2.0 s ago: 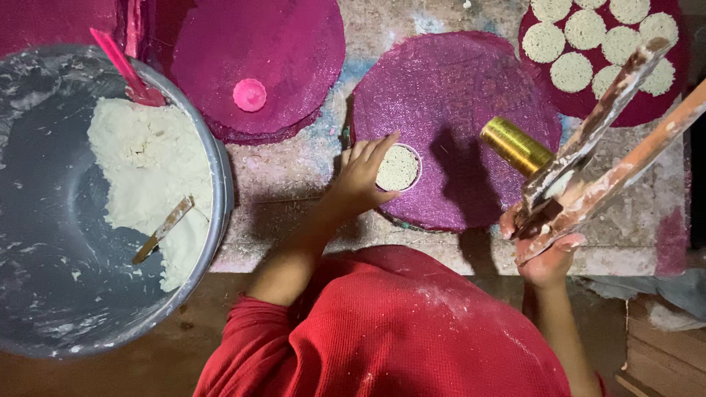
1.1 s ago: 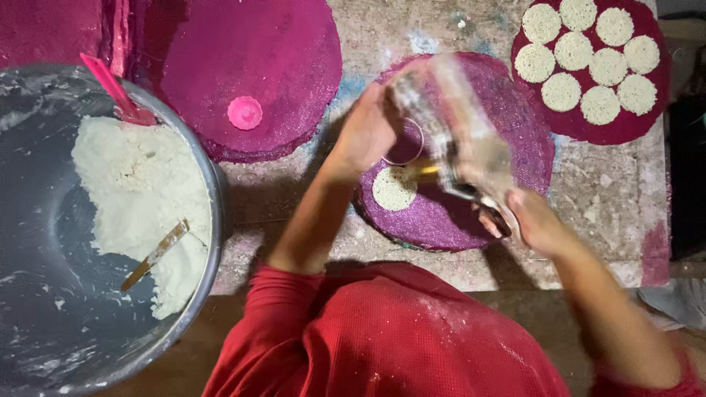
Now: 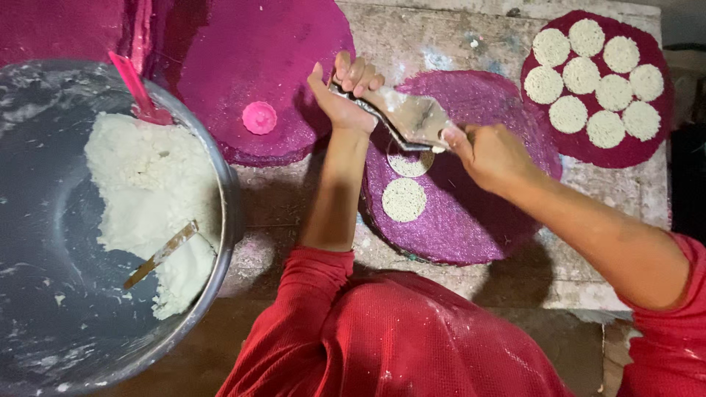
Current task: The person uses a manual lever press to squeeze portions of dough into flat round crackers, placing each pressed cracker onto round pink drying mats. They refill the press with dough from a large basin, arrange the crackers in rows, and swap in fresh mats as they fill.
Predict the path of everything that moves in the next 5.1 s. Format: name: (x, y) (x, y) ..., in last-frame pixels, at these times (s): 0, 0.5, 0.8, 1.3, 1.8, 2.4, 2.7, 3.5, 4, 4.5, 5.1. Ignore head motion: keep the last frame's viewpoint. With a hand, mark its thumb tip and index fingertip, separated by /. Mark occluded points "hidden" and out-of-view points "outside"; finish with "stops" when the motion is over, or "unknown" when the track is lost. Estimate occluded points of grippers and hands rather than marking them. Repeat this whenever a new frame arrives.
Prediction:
wooden lever dough press with brass barrel: (410, 121) (483, 102) (380, 274) (285, 391) (28, 331) outside outside (76, 299) (31, 313) (12, 324) outside
flat dough-covered knife: (161, 255) (161, 255) (161, 255) (161, 255) (161, 255) (180, 223) (212, 249) (113, 270) (28, 298) (20, 308) (33, 286)
left hand: (315, 60)/(339, 77) (425, 95)/(430, 49) (408, 291)/(419, 240) (238, 363)/(249, 339) (59, 356)/(57, 322) (8, 321)/outside (9, 323)/outside (123, 297)/(88, 275) (67, 309)/(31, 288) (34, 309)/outside (1, 322)/outside
right hand: (449, 131)/(464, 147) (525, 132)/(524, 133) (469, 343)/(478, 253) outside/(346, 371) (61, 185)/outside (204, 221)/(197, 214) (230, 251)/(227, 245) (129, 290)/(122, 279) (41, 281)/(12, 286) (44, 292)/(28, 295) (36, 278)/(19, 273)

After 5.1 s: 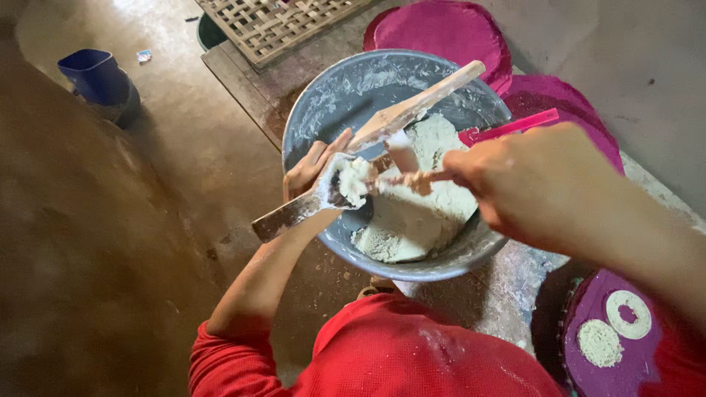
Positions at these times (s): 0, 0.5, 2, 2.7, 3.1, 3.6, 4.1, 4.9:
wooden lever dough press with brass barrel: (351, 176) (340, 169) (319, 129) outside outside outside (700, 324) outside
flat dough-covered knife: (414, 179) (413, 175) (396, 206) (388, 225) stops
left hand: (362, 177)/(349, 131) (354, 173)/(347, 153) (341, 163)/(338, 146) outside outside (694, 222)/outside (672, 212)/(694, 232) (582, 269)/(591, 258)
right hand: (482, 187)/(463, 174) (498, 184)/(483, 174) (428, 216)/(417, 191) outside outside outside outside outside

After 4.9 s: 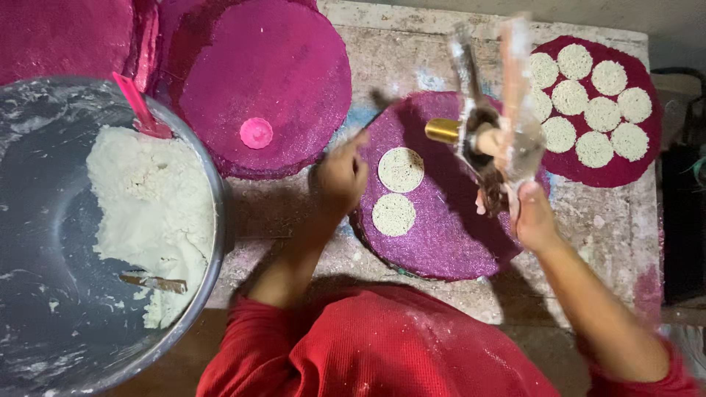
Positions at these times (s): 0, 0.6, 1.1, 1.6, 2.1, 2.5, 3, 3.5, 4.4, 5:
wooden lever dough press with brass barrel: (494, 138) (572, 220) (582, 246) (586, 234) (533, 206) (426, 175) (402, 161) (392, 141) (398, 137) (547, 171)
thin plastic ring mold: (400, 170) (400, 170) (409, 212) (402, 188) (388, 170) stops
left hand: (357, 155)/(360, 137) (367, 225)/(347, 203) (410, 238)/(404, 177) (403, 215)/(387, 151) (383, 176)/(385, 140) (328, 102)/(360, 96) (316, 102)/(327, 108) (313, 77)/(323, 84) (316, 70)/(339, 75) (388, 200)/(396, 134)
right hand: (530, 184)/(485, 179) (590, 286)/(534, 231) (595, 313)/(554, 254) (591, 307)/(572, 242) (550, 261)/(504, 229) (473, 183)/(463, 222) (435, 171)/(455, 209) (426, 158)/(443, 188) (437, 158)/(441, 175) (577, 220)/(517, 211)

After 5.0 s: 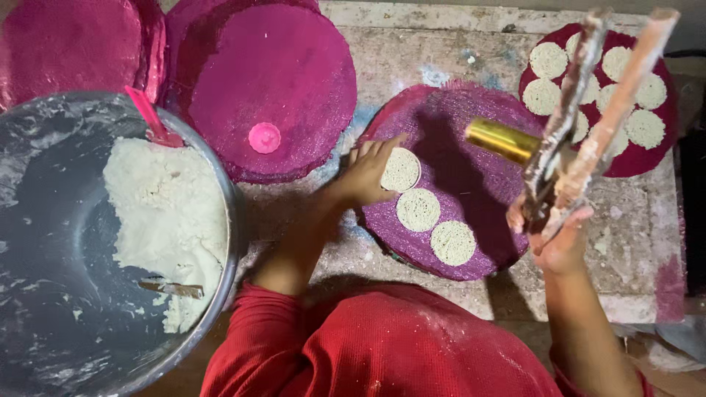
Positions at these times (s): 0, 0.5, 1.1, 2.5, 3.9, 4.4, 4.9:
wooden lever dough press with brass barrel: (560, 163) (583, 184) (451, 119) (499, 71) (18, 361) (16, 369) (20, 367)
thin plastic ring mold: (398, 169) (422, 131) stops
flat dough-covered knife: (171, 289) (171, 289) (171, 289) (171, 289) (171, 289) (180, 289) (188, 289)
left hand: (398, 199)/(404, 132) (409, 133)/(422, 97) (375, 42)/(389, 56) (455, 64)/(456, 55) (57, 344)/(29, 335) (43, 340)/outside (52, 336)/outside
right hand: (594, 212)/(530, 205) (613, 235)/(558, 206) (496, 123)/(499, 169) (543, 111)/(561, 104) (172, 267)/(158, 233) (147, 268)/(148, 261) (218, 279)/(221, 278)

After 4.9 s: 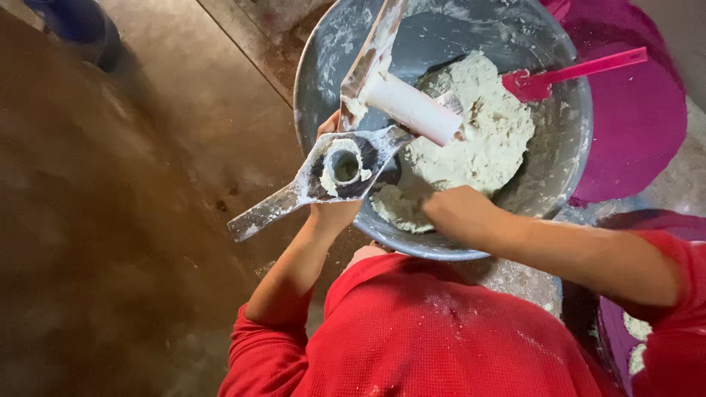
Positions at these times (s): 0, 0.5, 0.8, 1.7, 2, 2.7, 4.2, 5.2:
wooden lever dough press with brass barrel: (347, 157) (344, 153) (373, 136) (406, 135) (383, 128) (426, 177) (528, 204) outside
flat dough-covered knife: (417, 201) (415, 194) (486, 171) (474, 143) (457, 155) (438, 179) (455, 168) (455, 168)
left hand: (380, 156)/(360, 120) (371, 152)/(343, 110) (389, 143)/(373, 90) (412, 141)/(395, 97) (399, 134)/(382, 95) (447, 189)/(454, 143) (496, 242)/(501, 238) outside
right hand: (443, 215)/(442, 215) (434, 205)/(427, 202) (541, 183)/(519, 173) (504, 188)/(494, 150) (489, 196)/(472, 169) (481, 203)/(481, 195) (674, 202)/(629, 119) outside/(704, 388)

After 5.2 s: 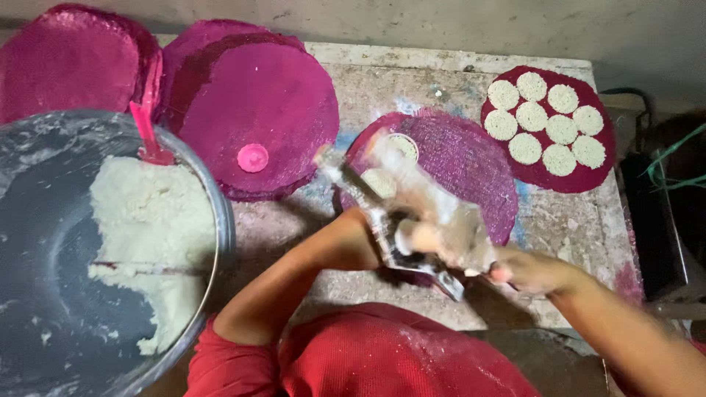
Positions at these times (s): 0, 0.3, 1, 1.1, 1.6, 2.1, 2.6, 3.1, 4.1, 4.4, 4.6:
wooden lever dough press with brass barrel: (425, 232) (441, 192) (435, 125) (434, 118) (444, 119) (503, 149) (531, 184) (551, 202) (433, 173) (447, 166) (442, 157)
thin plastic ring mold: (399, 151) (399, 151) (399, 151) (399, 151) (399, 151) (399, 153) (405, 151) (424, 186) stops
left hand: (396, 244)/(410, 188) (360, 104)/(406, 83) (369, 56)/(382, 54) (370, 44)/(386, 43) (391, 124)/(390, 106) (399, 176)/(384, 129) (412, 181)/(396, 123) (410, 204)/(406, 194) (365, 111)/(376, 114) (383, 115)/(393, 115) (380, 98)/(388, 102)
right hand: (499, 263)/(452, 243) (505, 210)/(468, 220) (473, 146)/(469, 184) (473, 144)/(467, 182) (479, 148)/(459, 163) (524, 198)/(480, 176) (544, 239)/(506, 201) (563, 259)/(524, 219) (467, 185)/(476, 226) (478, 180)/(497, 217) (471, 176)/(479, 201)

